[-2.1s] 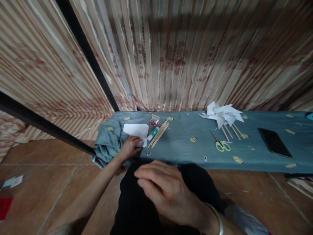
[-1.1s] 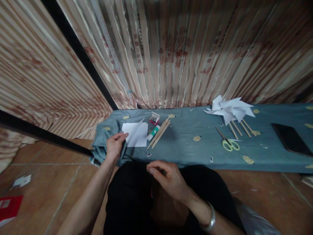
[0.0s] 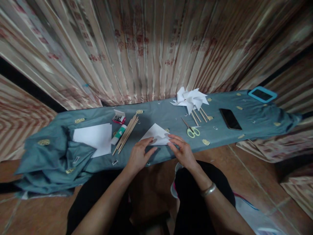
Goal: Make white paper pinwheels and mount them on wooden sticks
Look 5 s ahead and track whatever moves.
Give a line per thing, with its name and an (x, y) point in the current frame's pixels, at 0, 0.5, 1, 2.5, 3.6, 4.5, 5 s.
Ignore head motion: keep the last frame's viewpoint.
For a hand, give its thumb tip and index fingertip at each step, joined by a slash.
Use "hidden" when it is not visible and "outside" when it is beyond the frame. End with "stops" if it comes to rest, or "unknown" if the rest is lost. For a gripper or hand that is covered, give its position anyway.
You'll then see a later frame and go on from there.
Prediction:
white square paper sheet: (156, 136) (155, 133) (155, 132) (157, 135) (160, 136) (161, 139) (155, 145)
left hand: (155, 148)/(154, 140) (149, 145)/(155, 137) (157, 152)/(157, 139) (150, 157)/(147, 143) (144, 142)/(147, 129) (156, 152)/(159, 152) (142, 155)/(149, 152)
right hand: (168, 144)/(165, 144) (162, 129)/(160, 130) (162, 129)/(160, 130) (179, 135)/(183, 128) (172, 137)/(172, 132) (173, 137)/(172, 130) (169, 150)/(163, 148)

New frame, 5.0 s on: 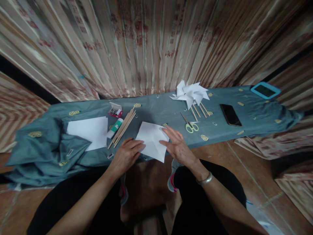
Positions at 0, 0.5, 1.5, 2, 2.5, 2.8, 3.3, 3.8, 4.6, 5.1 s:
white square paper sheet: (152, 140) (147, 136) (149, 138) (150, 136) (150, 136) (150, 136) (149, 135) (149, 139) (147, 138) (157, 128)
left hand: (138, 150)/(145, 147) (135, 143)/(136, 133) (141, 148)/(139, 131) (151, 156)/(153, 141) (152, 154)/(151, 138) (151, 154)/(151, 138) (151, 155)/(150, 139) (134, 164)/(137, 149) (133, 147)/(130, 134) (150, 136)/(149, 135)
right hand: (166, 145)/(159, 143) (156, 134)/(155, 131) (160, 135)/(160, 138) (157, 134)/(155, 134) (156, 132)/(154, 132) (156, 131)/(155, 132) (152, 140)/(154, 128) (171, 134)/(169, 128) (161, 136)/(161, 136) (176, 131)/(176, 130)

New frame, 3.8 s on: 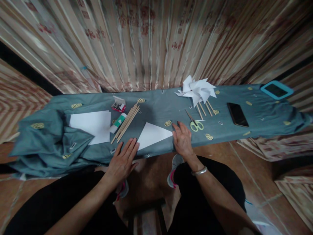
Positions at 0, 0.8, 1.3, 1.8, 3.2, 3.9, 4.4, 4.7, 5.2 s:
white square paper sheet: (152, 135) (150, 134) (162, 125) (167, 126) (148, 104) (153, 106) (153, 106) (153, 106) (155, 108)
green-handled scissors: (194, 123) (194, 123) (194, 123) (196, 122) (175, 137) stops
left hand: (137, 160)/(140, 144) (137, 143)/(134, 129) (155, 132)/(153, 132) (160, 130)/(157, 130) (141, 109)/(136, 107) (145, 112)/(141, 112) (144, 112)/(140, 113) (144, 112)/(140, 112) (146, 114)/(143, 112)
right hand: (175, 131)/(173, 124) (165, 133)/(165, 132) (182, 129)/(182, 128) (194, 124)/(192, 119) (177, 143)/(166, 137) (178, 145)/(168, 137) (174, 147)/(167, 137) stops

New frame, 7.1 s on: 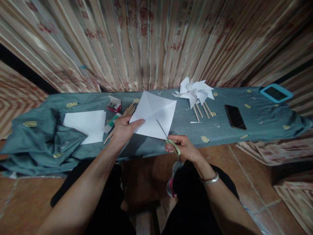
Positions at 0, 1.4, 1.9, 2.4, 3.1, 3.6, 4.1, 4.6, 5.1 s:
white square paper sheet: (154, 114) (155, 115) (147, 111) (164, 138) (157, 111) (149, 99) (150, 97) stops
green-handled scissors: (168, 139) (168, 139) (188, 135) (185, 128) (180, 115) (177, 122) (163, 139) stops
left hand: (145, 121)/(142, 120) (145, 122)/(143, 121) (139, 118)/(135, 117) (155, 138)/(151, 139) (167, 122)/(163, 118) (156, 110)/(146, 100) (157, 108)/(145, 94) (160, 108)/(148, 96) (159, 109)/(149, 97)
right hand: (165, 148)/(163, 145) (165, 148)/(162, 140) (190, 142)/(178, 137) (177, 134)/(179, 123) (169, 117)/(174, 112) (169, 122)/(168, 121) (157, 146)/(153, 143) stops

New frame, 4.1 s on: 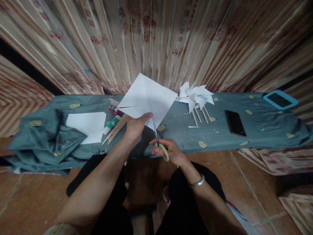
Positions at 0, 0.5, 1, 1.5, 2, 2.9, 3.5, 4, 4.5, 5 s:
white square paper sheet: (148, 101) (149, 102) (149, 102) (149, 102) (147, 102) (151, 105) (152, 107) (153, 107) stops
left hand: (153, 113)/(143, 99) (156, 112)/(146, 101) (155, 113)/(146, 102) (155, 114)/(145, 102) (153, 114)/(146, 104) (153, 118)/(148, 109) (154, 119)/(149, 110) (155, 121)/(150, 113) (155, 122)/(151, 118) (156, 123)/(151, 118)
right hand: (152, 149)/(149, 146) (153, 149)/(151, 145) (153, 148)/(151, 145) (153, 148)/(151, 145) (152, 149)/(151, 144) (153, 147)/(153, 142) stops

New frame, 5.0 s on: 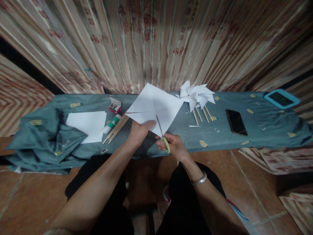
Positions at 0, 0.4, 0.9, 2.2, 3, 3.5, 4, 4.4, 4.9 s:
white square paper sheet: (155, 108) (154, 108) (150, 110) (153, 111) (149, 108) (148, 107) (151, 109) (150, 108) (153, 112)
green-handled scissors: (163, 137) (162, 137) (185, 132) (176, 131) (165, 143) (164, 143) stops
left hand: (157, 122)/(152, 117) (156, 121)/(150, 112) (149, 123)/(144, 113) (146, 114)/(146, 110) (145, 110)/(141, 104) (143, 110)/(140, 105) (145, 112)/(142, 107) (145, 112)/(142, 107) (148, 114)/(144, 110)
right hand: (154, 143)/(154, 140) (154, 144)/(154, 141) (183, 133)/(175, 133) (171, 130)/(167, 131) (160, 150)/(158, 148) (159, 152)/(158, 147) (158, 150)/(157, 146) stops

